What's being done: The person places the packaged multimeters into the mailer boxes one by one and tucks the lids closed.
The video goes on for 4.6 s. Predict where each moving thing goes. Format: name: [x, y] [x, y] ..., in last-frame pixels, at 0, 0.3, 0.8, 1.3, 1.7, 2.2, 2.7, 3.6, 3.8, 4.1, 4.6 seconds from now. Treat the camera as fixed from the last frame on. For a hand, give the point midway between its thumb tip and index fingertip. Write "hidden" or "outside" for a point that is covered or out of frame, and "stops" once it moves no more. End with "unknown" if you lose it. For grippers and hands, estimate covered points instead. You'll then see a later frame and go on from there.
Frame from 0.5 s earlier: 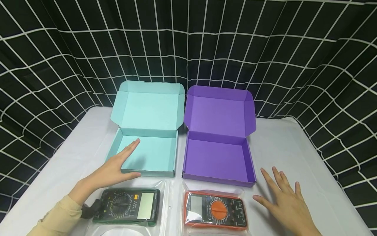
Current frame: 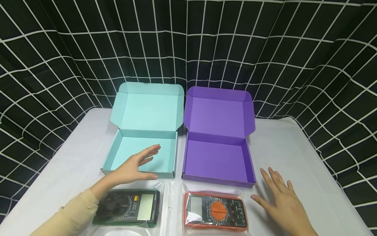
left hand: [162, 160] [178, 163] [187, 163] stops
right hand: [259, 182] [256, 184] [250, 187] [224, 202] [211, 209] [208, 212] [208, 212] [208, 213] [207, 215] stops

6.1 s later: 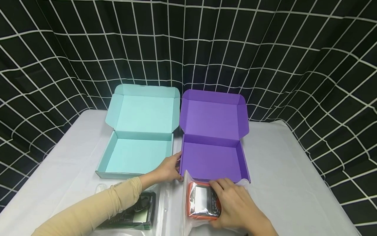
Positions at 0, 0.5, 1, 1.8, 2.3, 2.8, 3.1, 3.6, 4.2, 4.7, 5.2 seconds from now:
orange multimeter in clear bag: [217, 202] [218, 200] [218, 196] [216, 191] [217, 188] [217, 186] [216, 183] [217, 177] [218, 174] [217, 170] [216, 164]
right hand: [214, 202] [213, 201] [215, 196] [213, 191] [214, 188] [214, 186] [214, 183] [214, 177] [216, 173] [215, 170] [214, 164]

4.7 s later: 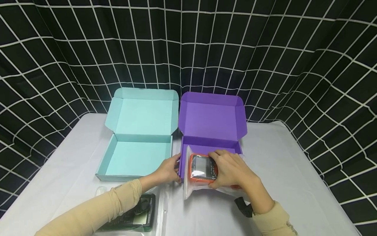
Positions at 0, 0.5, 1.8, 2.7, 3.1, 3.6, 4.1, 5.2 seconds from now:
orange multimeter in clear bag: [216, 171] [215, 165] [213, 155] [213, 153] [212, 154] [211, 156] stops
right hand: [213, 171] [212, 165] [211, 155] [209, 152] [208, 153] [209, 157] [209, 160] [209, 161]

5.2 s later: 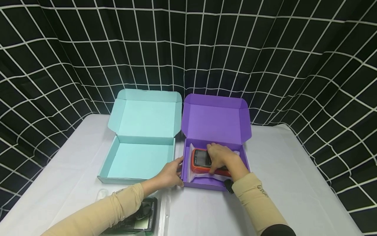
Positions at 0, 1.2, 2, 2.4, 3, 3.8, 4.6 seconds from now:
purple mailer box: [216, 142] [216, 142] [216, 142] [216, 142] [216, 142] [217, 141] [219, 152]
left hand: [186, 172] [187, 171] [184, 144] [188, 140] [193, 134] [188, 131] [187, 137]
right hand: [212, 164] [213, 166] [218, 137] [264, 124] [259, 128] [262, 132] [263, 146]

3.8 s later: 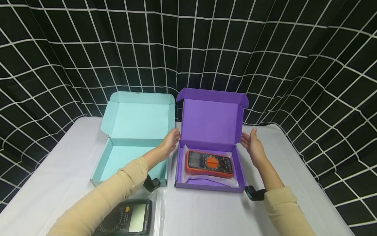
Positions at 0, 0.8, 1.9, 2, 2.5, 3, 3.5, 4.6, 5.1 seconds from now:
purple mailer box: [210, 142] [212, 152] [212, 157] [212, 157] [213, 161] [212, 164] [212, 165] [211, 166] [211, 169]
left hand: [182, 132] [181, 138] [177, 139] [173, 134] [179, 137] [184, 156] [184, 162] [182, 174] [180, 182]
right hand: [253, 132] [255, 145] [263, 141] [262, 141] [262, 146] [257, 156] [258, 162] [256, 190] [251, 195]

